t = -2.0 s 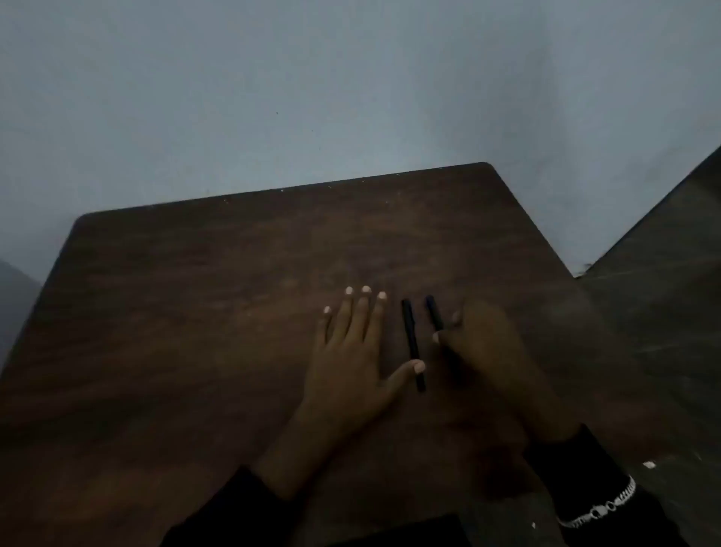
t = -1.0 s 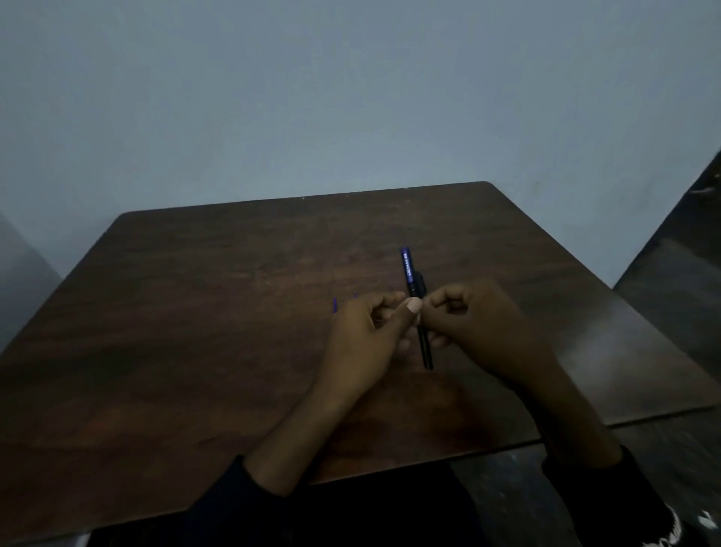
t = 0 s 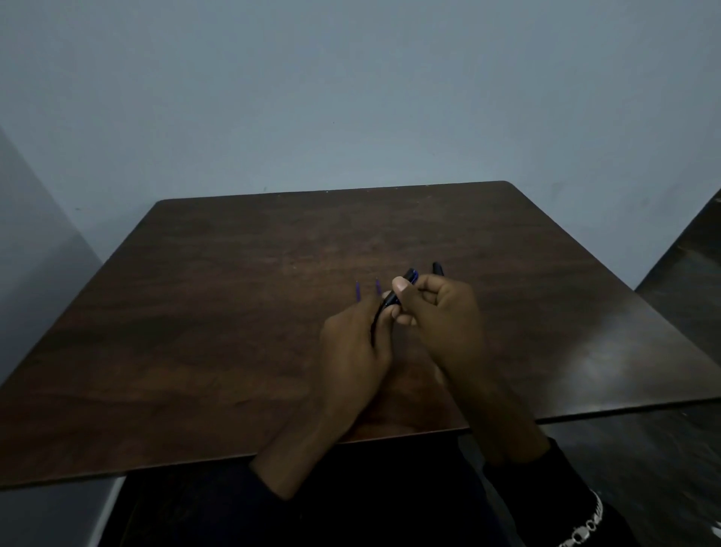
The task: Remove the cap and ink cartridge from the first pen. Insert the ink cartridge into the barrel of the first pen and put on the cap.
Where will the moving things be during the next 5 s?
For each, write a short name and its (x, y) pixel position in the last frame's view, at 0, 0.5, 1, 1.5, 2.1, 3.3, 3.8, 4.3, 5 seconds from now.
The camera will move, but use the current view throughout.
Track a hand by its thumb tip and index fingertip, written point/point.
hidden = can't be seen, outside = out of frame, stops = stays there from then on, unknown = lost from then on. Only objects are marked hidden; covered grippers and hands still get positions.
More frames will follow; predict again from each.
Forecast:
black pen barrel: (377, 317) (380, 321) (348, 306) (338, 306) (329, 305) (331, 317) (340, 322) stops
black pen cap with blue clip: (406, 280) (428, 274) (485, 290) (480, 309) (487, 315) stops
black and blue pen tip section: hidden (404, 297) (368, 278) (356, 278) (347, 276) (358, 284) (364, 296) (374, 293) (372, 293)
left hand: (387, 304)/(390, 312) (394, 306)/(385, 322) (351, 297)/(357, 310) (342, 300)/(357, 300) (334, 297)/(349, 293) (336, 302)/(347, 331) (354, 307)/(349, 321) stops
right hand: (399, 279)/(395, 300) (418, 271)/(408, 288) (480, 296)/(483, 305) (479, 307)/(485, 321) (496, 277)/(494, 302) (347, 284)/(348, 294) (354, 297)/(367, 306) (365, 297)/(368, 300) (374, 302)/(356, 285)

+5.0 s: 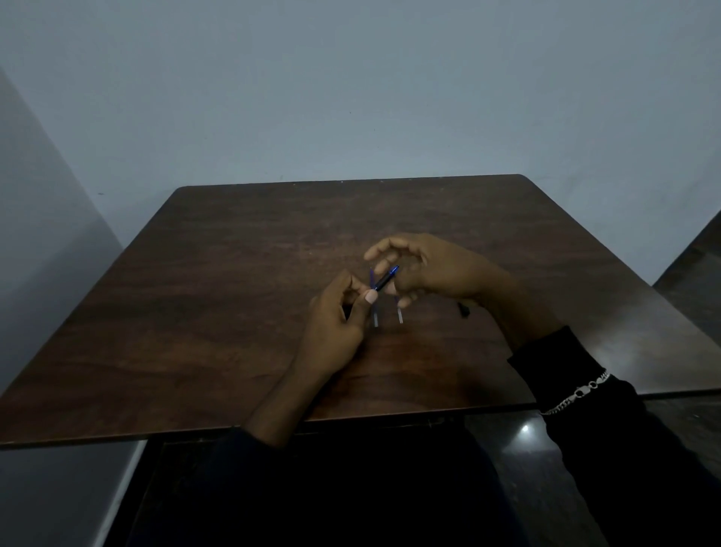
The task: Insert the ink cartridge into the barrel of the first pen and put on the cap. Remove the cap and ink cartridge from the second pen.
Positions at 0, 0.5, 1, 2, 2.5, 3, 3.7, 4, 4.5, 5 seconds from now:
black and blue pen tip section: (388, 276) (386, 273) (387, 273) (395, 258) (434, 237) (518, 281) (507, 301) stops
blue ink cartridge: hidden hidden hidden (374, 282) (384, 273) (387, 275) (385, 275) (379, 272) (371, 269) (377, 242)
left hand: (370, 290)/(366, 301) (366, 290)/(373, 301) (366, 291)/(372, 304) (363, 289)/(373, 289) (366, 288)/(378, 292) (365, 290)/(375, 288) (363, 290)/(375, 290) (361, 287)/(371, 288) (355, 286)/(365, 290) (350, 283)/(361, 283)
right hand: (389, 285)/(372, 268) (388, 278)/(374, 267) (378, 282)/(371, 265) (388, 262)/(383, 257) (431, 235)/(427, 224) (516, 284)/(518, 286) (518, 262)/(519, 278) (438, 266)/(443, 273) (391, 256)/(370, 266) (387, 213)/(386, 220)

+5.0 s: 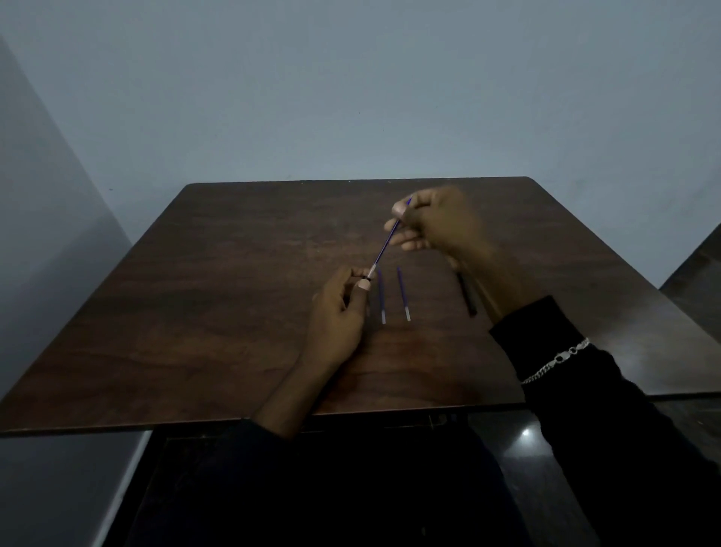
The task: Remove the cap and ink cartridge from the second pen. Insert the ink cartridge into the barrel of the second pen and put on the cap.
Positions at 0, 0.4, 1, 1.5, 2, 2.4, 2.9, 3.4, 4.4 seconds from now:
black pen barrel: (354, 293) (323, 283) (287, 291) (283, 289) (284, 290) (328, 298) (357, 304) (354, 304) (349, 305)
blue ink cartridge: (389, 239) (372, 252) (325, 271) stops
blue ink cartridge: (403, 294) (403, 294) (403, 294) (403, 294) (403, 294) (403, 294) (414, 300) (405, 248) (373, 281)
left hand: (360, 280)/(370, 280) (328, 269)/(340, 264) (294, 276)/(305, 274) (291, 274)/(302, 272) (294, 276)/(304, 275) (338, 292)/(338, 308) (367, 300)/(376, 305) (363, 299)/(376, 303) (365, 295)/(379, 299)
right hand: (397, 211)/(396, 218) (370, 227)/(374, 233) (311, 253)/(324, 249) (312, 244)/(325, 251) (338, 224)/(356, 233) (396, 284)/(409, 283) (403, 282)/(408, 287) (406, 241)/(410, 227) (381, 261)/(377, 257)

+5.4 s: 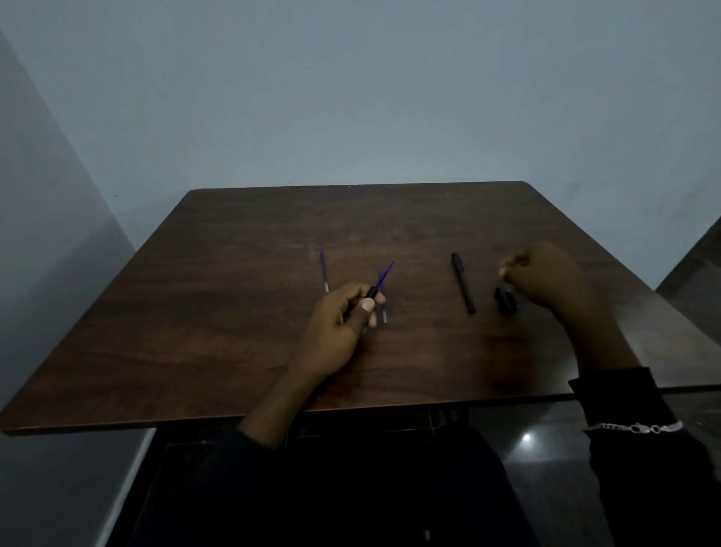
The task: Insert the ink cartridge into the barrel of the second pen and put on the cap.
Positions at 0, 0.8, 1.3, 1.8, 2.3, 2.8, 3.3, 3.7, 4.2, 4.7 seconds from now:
black pen barrel: (356, 306) (356, 307) (358, 308) (360, 308) (362, 309) (361, 310) (363, 311) (367, 313) stops
black and blue pen tip section: (511, 299) (513, 298) (524, 281) (425, 253) (418, 250) (411, 259) (394, 283) (396, 295) stops
left hand: (369, 298)/(382, 302) (370, 298)/(383, 304) (372, 300)/(384, 303) (371, 301)/(386, 306) (372, 302)/(386, 306) (372, 301)/(387, 307) (373, 305)/(383, 318) (375, 309)/(387, 320) stops
right hand: (506, 271)/(502, 279) (509, 290)/(510, 298) (521, 271)/(526, 281) (427, 251)/(425, 244) (421, 247)/(419, 237) (415, 256)/(410, 249) (397, 280)/(393, 272) (389, 277)/(417, 302) stops

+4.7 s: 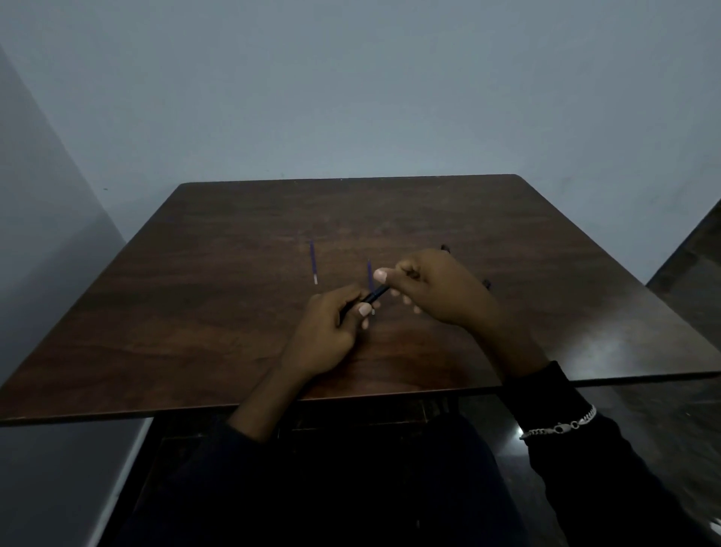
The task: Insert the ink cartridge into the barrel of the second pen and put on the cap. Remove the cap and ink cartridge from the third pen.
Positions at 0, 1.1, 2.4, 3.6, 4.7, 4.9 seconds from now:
black pen cap with blue clip: (487, 284) (487, 284) (481, 294) (418, 264) (394, 284) (394, 275)
right hand: (379, 269)/(399, 296) (382, 276)/(388, 285) (469, 277)/(488, 287) (418, 260)/(419, 246) (391, 285)/(395, 270) (402, 278)/(408, 258)

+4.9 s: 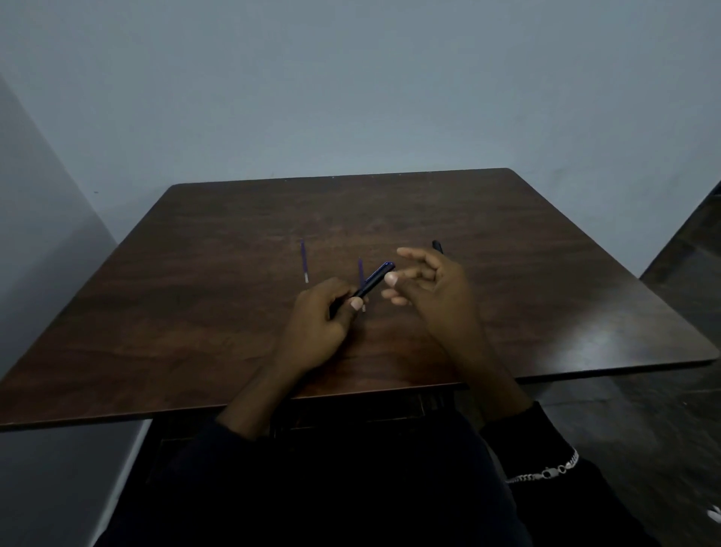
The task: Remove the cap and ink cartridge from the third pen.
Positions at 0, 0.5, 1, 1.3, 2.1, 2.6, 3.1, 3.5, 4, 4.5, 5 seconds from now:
black pen barrel: (350, 299) (452, 281) (487, 274) (485, 277) (485, 274) (485, 274) (485, 274) (485, 274) (485, 274) hidden hidden
black pen cap with blue clip: (381, 272) (459, 238) (478, 242) (477, 247) stops
black pen barrel: (444, 276) (444, 276) (444, 276) (444, 276) (444, 276) (441, 275) (427, 264) (387, 271) (388, 286) (379, 285) (339, 283)
black pen cap with blue clip: (437, 247) (437, 247) (437, 247) (437, 247) (437, 247) (436, 250) (424, 219) (405, 238) (411, 266) (463, 240) (429, 278)
left hand: (355, 298)/(363, 302) (448, 269)/(443, 289) (479, 250)/(471, 253) (470, 255)/(468, 260) (442, 246)/(436, 253) (401, 261)/(409, 267) (419, 253)/(420, 266) (398, 266)/(395, 278) (398, 281)/(397, 265) (388, 284)/(372, 299) (344, 283)/(339, 294)
right hand: (390, 275)/(397, 254) (469, 269)/(460, 267) (488, 277)/(486, 273) (490, 277)/(490, 280) (480, 249)/(489, 254) (437, 264)/(445, 264) (423, 261)/(432, 268) (428, 249)/(423, 248) (409, 257)/(397, 273) (469, 223)/(453, 236) (422, 287)/(438, 291)

